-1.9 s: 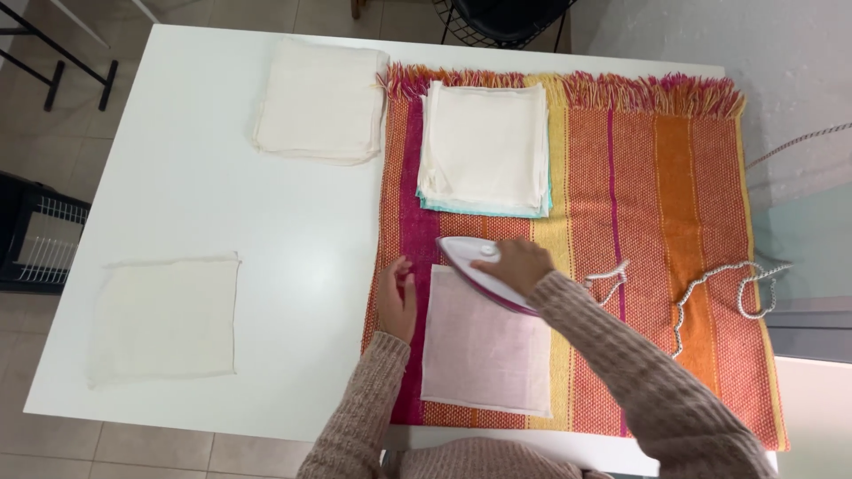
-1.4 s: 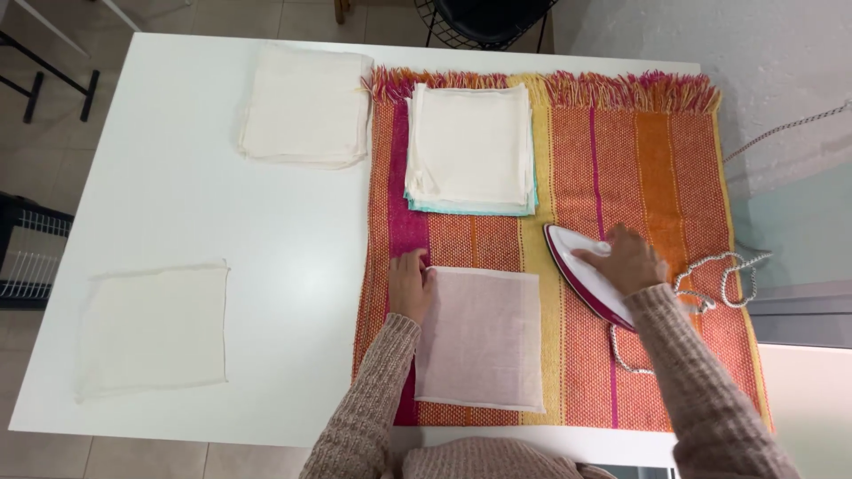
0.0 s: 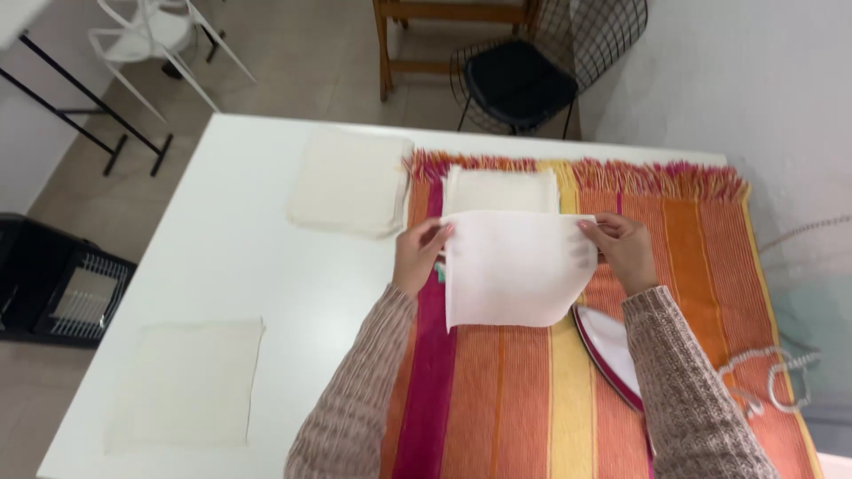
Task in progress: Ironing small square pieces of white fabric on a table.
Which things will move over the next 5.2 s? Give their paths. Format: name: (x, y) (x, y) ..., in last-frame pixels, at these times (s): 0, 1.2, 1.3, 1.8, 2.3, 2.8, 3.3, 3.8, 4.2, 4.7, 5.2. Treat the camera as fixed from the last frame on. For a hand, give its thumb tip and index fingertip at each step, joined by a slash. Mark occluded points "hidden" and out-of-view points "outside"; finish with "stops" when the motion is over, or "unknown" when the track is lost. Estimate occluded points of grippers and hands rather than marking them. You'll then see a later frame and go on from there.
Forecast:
white and magenta corded iron: (615, 354) (615, 354) (615, 354) (615, 354) (615, 354) (615, 354) (615, 354) (615, 354) (615, 354) (597, 356) (500, 338)
white fabric square with folded hems: (516, 267) (506, 221) stops
sheer white fabric square: (350, 181) (356, 181) (369, 185) (486, 354) (565, 389) (503, 378) (507, 381) (502, 394) (502, 401) stops
left hand: (455, 229)/(452, 224) (361, 181)/(362, 179) (400, 193)/(404, 194) (420, 254)/(423, 248) (475, 321)/(484, 307) (445, 355)/(429, 331) (468, 438)/(454, 417) (447, 438)/(439, 420) (439, 425)/(433, 422) (422, 433)/(429, 429) (400, 413)/(408, 409)
right hand: (583, 226)/(586, 220) (579, 257)/(575, 232) (539, 276)/(542, 231) (547, 350)/(551, 327) outside/(577, 467) (563, 439)/(570, 415) (562, 447)/(565, 446) (562, 472)/(566, 476) (626, 388)/(639, 384) (584, 349)/(589, 329) (484, 335)/(495, 318)

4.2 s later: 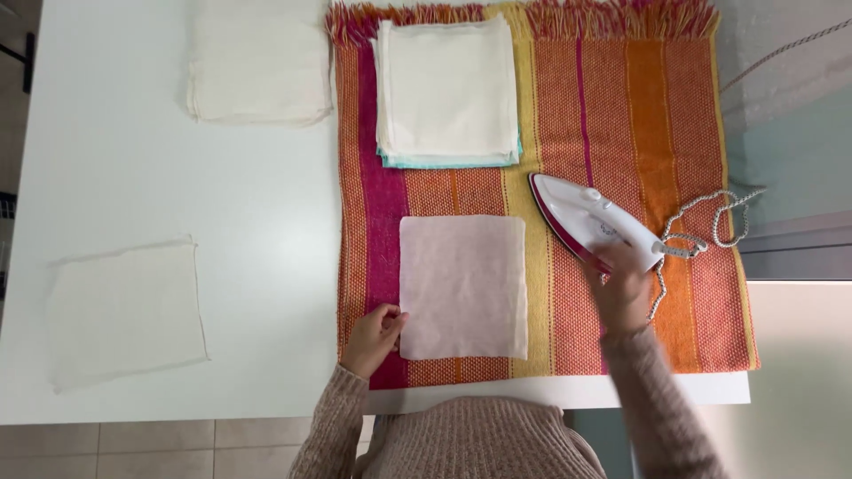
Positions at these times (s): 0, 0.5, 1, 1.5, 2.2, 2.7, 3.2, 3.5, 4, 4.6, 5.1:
white and magenta corded iron: (598, 225) (549, 228) (448, 224) (454, 238) (469, 266) (500, 321) (512, 225) (519, 344) (507, 262) (517, 228) (506, 351)
left hand: (405, 317)/(400, 316) (390, 328)/(396, 323) (363, 315)/(372, 309) (349, 306)/(351, 294) (342, 299)/(342, 284) (347, 300)/(347, 282) (348, 306)/(347, 290) (347, 303)/(346, 287) (346, 309)/(345, 294) (349, 309)/(346, 296) (365, 296)/(351, 274)
right hand: (581, 252)/(593, 246) (539, 222)/(544, 201) (437, 225)/(448, 205) (446, 244)/(467, 231) (460, 278)/(481, 263) (489, 346)/(501, 317) (495, 217)/(519, 213) (502, 368)/(515, 338) (490, 270)/(510, 251) (502, 223)/(524, 210) (485, 373)/(499, 352)

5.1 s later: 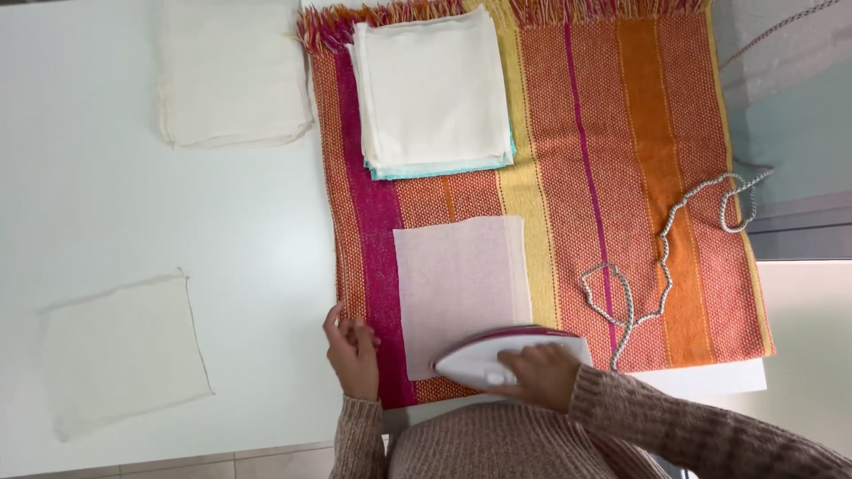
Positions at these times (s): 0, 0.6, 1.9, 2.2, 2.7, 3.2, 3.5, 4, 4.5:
white and magenta corded iron: (511, 363) (596, 219) (612, 216) (612, 216) (612, 216) (612, 216) (612, 216) (606, 207) (587, 217)
left hand: (362, 322)/(345, 300) (416, 250)/(395, 229) (397, 236)/(398, 233) (410, 234)/(405, 226) (453, 226)/(450, 223) (477, 229)/(478, 216) (506, 230)/(513, 226) stops
right hand: (491, 386)/(504, 360) (576, 196)/(609, 186) (514, 223)/(518, 218) (514, 222)/(519, 217) (512, 226)/(516, 221) (517, 223)/(518, 219) (523, 222)/(519, 220) (584, 185)/(599, 165) (580, 225)/(588, 200)

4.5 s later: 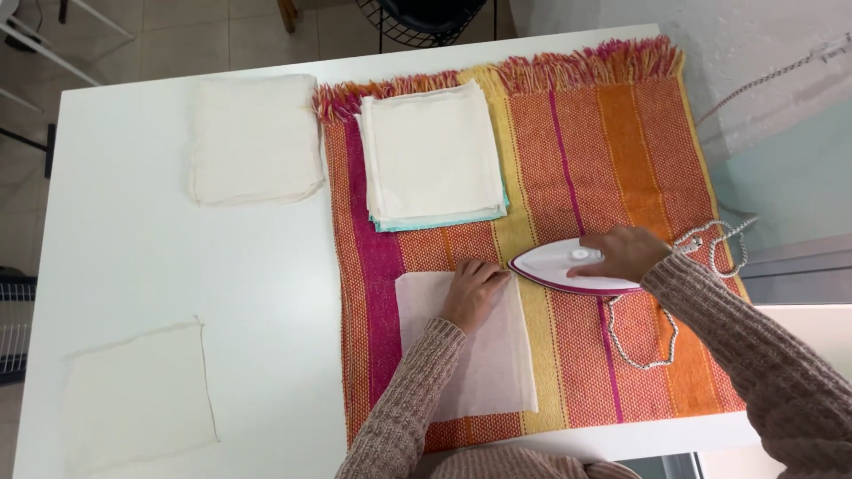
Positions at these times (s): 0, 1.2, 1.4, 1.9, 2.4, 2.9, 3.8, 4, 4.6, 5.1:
white and magenta corded iron: (583, 266) (549, 261) (558, 260) (582, 262) (564, 266) (537, 263) (487, 264) (473, 266) (449, 273) (454, 283)
left hand: (503, 279)/(510, 274) (435, 280)/(446, 275) (434, 280)/(447, 271) (481, 284)/(491, 275) (481, 285)/(493, 277) (448, 279)/(455, 275) (397, 286)/(405, 282) (393, 286)/(402, 282) (364, 321)/(367, 297) (369, 325)/(370, 306)
right hand: (575, 275)/(583, 250) (543, 276)/(553, 253) (553, 275)/(564, 252) (583, 275)/(592, 252) (560, 281)/(569, 256) (529, 278)/(543, 258) (469, 272)/(490, 253) (457, 275)/(476, 257) (432, 281)/(443, 246) (432, 290)/(440, 258)

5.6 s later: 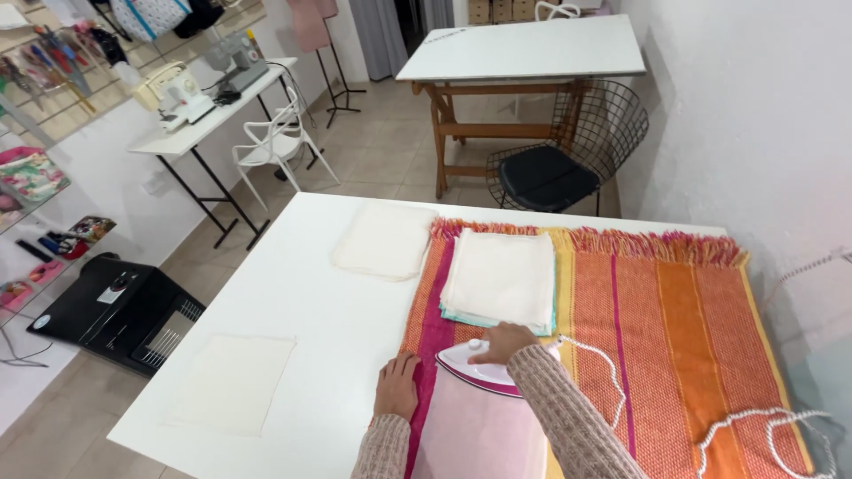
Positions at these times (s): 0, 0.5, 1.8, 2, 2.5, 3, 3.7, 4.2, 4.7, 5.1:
white and magenta corded iron: (490, 366) (490, 363) (487, 374) (489, 369) (502, 371) (606, 390) (639, 384) stops
sheer white fabric square: (479, 428) (479, 428) (479, 428) (479, 428) (479, 428) (479, 428) (479, 428) (496, 432) (490, 427) (491, 423)
left hand: (410, 377)/(418, 359) (410, 374)/(417, 356) (413, 385)/(419, 365) (415, 383)/(420, 360) (411, 386)/(418, 357) (462, 389)/(464, 360) (482, 384)/(493, 374) outside/(453, 470) outside outside
right hand: (469, 362)/(487, 344) (468, 361)/(485, 340) (469, 368)/(482, 348) (472, 364)/(478, 338) (485, 361)/(497, 349) (587, 371)/(610, 369) (557, 459)/(555, 452) outside outside outside

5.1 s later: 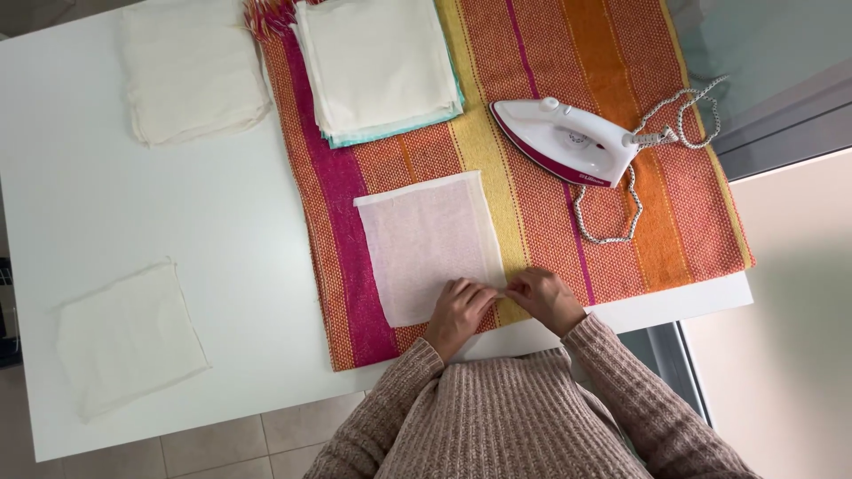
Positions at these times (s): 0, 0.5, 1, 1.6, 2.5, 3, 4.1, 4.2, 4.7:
white and magenta corded iron: (566, 141) (566, 141) (566, 141) (575, 206) (570, 308) (550, 307) (480, 309) (473, 310) (459, 317)
left hand: (495, 296)/(496, 292) (491, 306)/(500, 304) (493, 311)/(502, 307) (490, 309)/(495, 310) (484, 306)/(486, 297) (434, 314)/(434, 308) (391, 323)/(384, 300) (391, 322)/(385, 298) (309, 317)/(301, 299)
right hand: (508, 292)/(513, 289) (568, 253)/(579, 240) (756, 208)/(738, 196) (558, 214)/(580, 192) (571, 324)/(584, 298) (549, 324)/(565, 300) (480, 328)/(499, 304) (471, 330)/(491, 306) (462, 339)/(476, 308)

